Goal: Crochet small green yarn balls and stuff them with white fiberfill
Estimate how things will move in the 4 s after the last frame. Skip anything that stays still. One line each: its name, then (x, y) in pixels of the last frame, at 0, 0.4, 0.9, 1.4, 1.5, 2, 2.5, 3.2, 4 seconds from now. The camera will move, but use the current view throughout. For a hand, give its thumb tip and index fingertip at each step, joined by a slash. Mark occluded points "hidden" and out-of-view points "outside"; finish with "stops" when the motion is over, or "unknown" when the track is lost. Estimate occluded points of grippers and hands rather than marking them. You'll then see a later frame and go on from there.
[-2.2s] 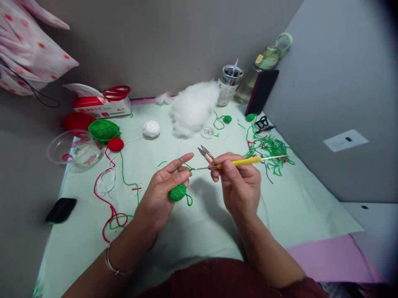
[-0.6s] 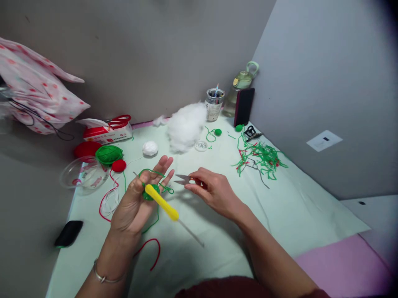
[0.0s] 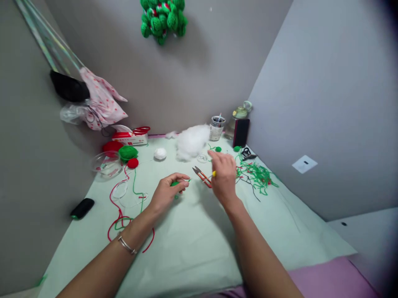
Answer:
yellow-handled crochet hook: (215, 174) (197, 196) (206, 186) (218, 177) (218, 178) (219, 178) (215, 179) (220, 180) (245, 170)
small green crocheted ball: (175, 185) (170, 188) (174, 198) (181, 191) (181, 189) (180, 190) (186, 195) (183, 194) (212, 165)
green working yarn strand: (134, 219) (134, 219) (134, 219) (134, 219) (134, 219) (134, 219) (134, 219) (134, 219) (151, 199)
left hand: (190, 183)/(189, 180) (186, 193)/(185, 194) (190, 203)/(185, 207) (195, 201)/(193, 191) (194, 200)/(192, 191) (190, 200)/(189, 191) (198, 202)/(196, 195) (191, 197)/(190, 191) (129, 167)/(155, 166)
right hand: (214, 160)/(207, 151) (182, 196)/(183, 203) (193, 180)/(196, 193) (205, 167)/(208, 179) (206, 167)/(209, 179) (207, 167)/(210, 179) (203, 171)/(205, 183) (212, 168)/(209, 180) (237, 155)/(229, 157)

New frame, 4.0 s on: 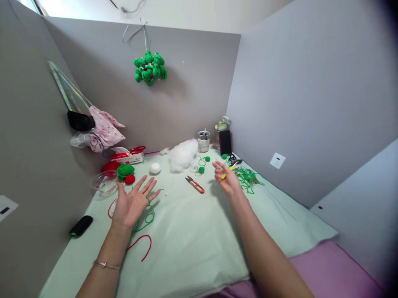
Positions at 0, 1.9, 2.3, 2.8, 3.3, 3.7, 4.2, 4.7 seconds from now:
yellow-handled crochet hook: (228, 171) (199, 179) (186, 194) (187, 189) (183, 194) (186, 190) (186, 191) (206, 197)
green working yarn strand: (148, 209) (183, 190) (179, 205) (178, 201) (177, 202) (178, 195) (177, 194) (181, 204)
left hand: (127, 175)/(150, 175) (170, 194)/(175, 194) (170, 191)/(177, 193) (173, 200)/(172, 203) (169, 194)/(174, 201) (177, 201)/(176, 204) (177, 201)/(175, 203) (174, 205)/(173, 208)
right hand: (219, 159)/(214, 162) (187, 181)/(188, 182) (173, 205)/(175, 203) (173, 199)/(179, 198) (170, 205)/(177, 205) (172, 198)/(180, 199) (169, 198)/(176, 199) (207, 185)/(194, 198)

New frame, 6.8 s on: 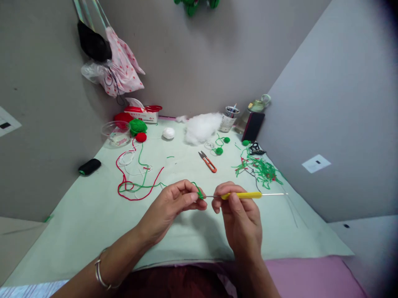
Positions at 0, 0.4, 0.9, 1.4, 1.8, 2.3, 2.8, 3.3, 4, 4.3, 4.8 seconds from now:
yellow-handled crochet hook: (244, 195) (241, 196) (237, 195) (244, 196) (241, 201) (247, 203) (243, 209) (234, 219) (241, 202) (226, 232) (243, 200)
green working yarn strand: (200, 194) (202, 195) (206, 200) (213, 199) (209, 204) (211, 196) (208, 195) (205, 191) (209, 197) (204, 193) (208, 197)
left hand: (203, 192)/(200, 199) (205, 195)/(202, 200) (183, 176)/(187, 190) (179, 171)/(188, 191) (173, 157)/(196, 199) (215, 195)/(213, 177) (215, 195)/(210, 177) (214, 196)/(207, 173) (213, 198)/(211, 180) stops
right hand: (231, 191)/(220, 196) (228, 192)/(217, 195) (224, 190)/(211, 192) (234, 188)/(222, 191) (229, 196)/(215, 199) (229, 195)/(216, 193) (219, 199)/(209, 194) (217, 200)/(208, 194) (221, 195)/(212, 193) (212, 204)/(205, 196) (223, 195)/(214, 193)

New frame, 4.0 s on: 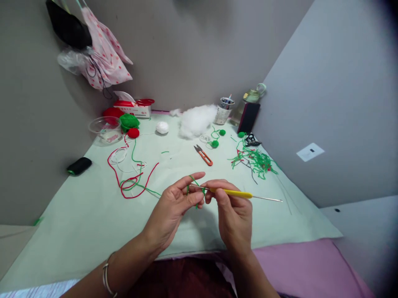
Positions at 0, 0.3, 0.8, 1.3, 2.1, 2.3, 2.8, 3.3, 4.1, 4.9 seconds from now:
yellow-handled crochet hook: (236, 194) (222, 224) (238, 191) (236, 209) (241, 190) (247, 193) (246, 196) (246, 200) (245, 199) (248, 228)
left hand: (208, 191)/(206, 174) (208, 190)/(205, 175) (209, 193)/(206, 174) (210, 195)/(204, 176) (207, 191)/(204, 173) (204, 190)/(203, 175) (207, 191)/(205, 176) (205, 190)/(202, 175) (209, 196)/(208, 183) (204, 191)/(200, 174)
right hand: (216, 188)/(207, 186) (207, 197)/(199, 190) (218, 187)/(209, 186) (210, 195)/(204, 188) (223, 188)/(214, 188) (228, 191)/(215, 192) (224, 191)/(215, 192) (222, 193)/(213, 191) (223, 193)/(215, 191) (217, 208)/(207, 200)

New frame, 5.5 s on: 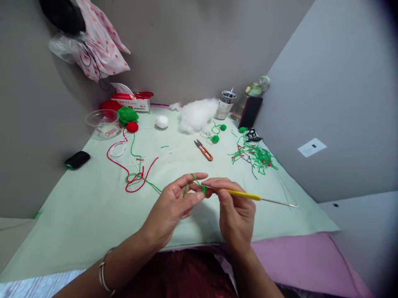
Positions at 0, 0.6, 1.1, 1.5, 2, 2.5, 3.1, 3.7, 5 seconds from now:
yellow-handled crochet hook: (244, 195) (254, 188) (252, 204) (248, 190) (238, 212) (245, 186) (251, 188) (242, 192) (246, 193)
green working yarn strand: (203, 189) (201, 182) (203, 187) (204, 186) (204, 186) (209, 185) (212, 186) (206, 189) (205, 190)
left hand: (209, 190)/(208, 175) (205, 184)/(206, 174) (205, 185)/(204, 169) (208, 187)/(209, 172) (207, 186)/(210, 177) (203, 184)/(209, 178) (201, 183)/(208, 177) (210, 190)/(206, 168) (209, 190)/(204, 169)
right hand: (219, 187)/(209, 186) (233, 183)/(223, 183) (221, 194)/(210, 187) (227, 185)/(217, 185) (215, 193)/(206, 187) (225, 182)/(218, 181) (232, 183)/(224, 183) (220, 188)/(212, 187) (222, 187)/(212, 184)

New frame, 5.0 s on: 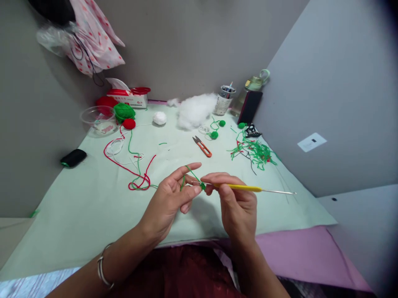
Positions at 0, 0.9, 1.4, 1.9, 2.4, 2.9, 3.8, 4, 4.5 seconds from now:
yellow-handled crochet hook: (244, 188) (221, 214) (245, 182) (254, 195) (249, 180) (230, 221) (243, 186) stops
green working yarn strand: (203, 186) (197, 177) (202, 185) (200, 183) stops
left hand: (207, 186)/(202, 165) (208, 185)/(204, 165) (205, 184)/(207, 170) (204, 183)/(205, 170) (201, 182)/(203, 170) (202, 182)/(201, 166) (204, 182)/(208, 171) (203, 179)/(207, 170) (199, 177)/(202, 168)
right hand: (220, 183)/(210, 180) (205, 189)/(196, 184) (223, 179)/(212, 180) (223, 186)/(211, 182) (230, 178)/(218, 179) (207, 196)/(196, 189) (217, 180)/(207, 178) stops

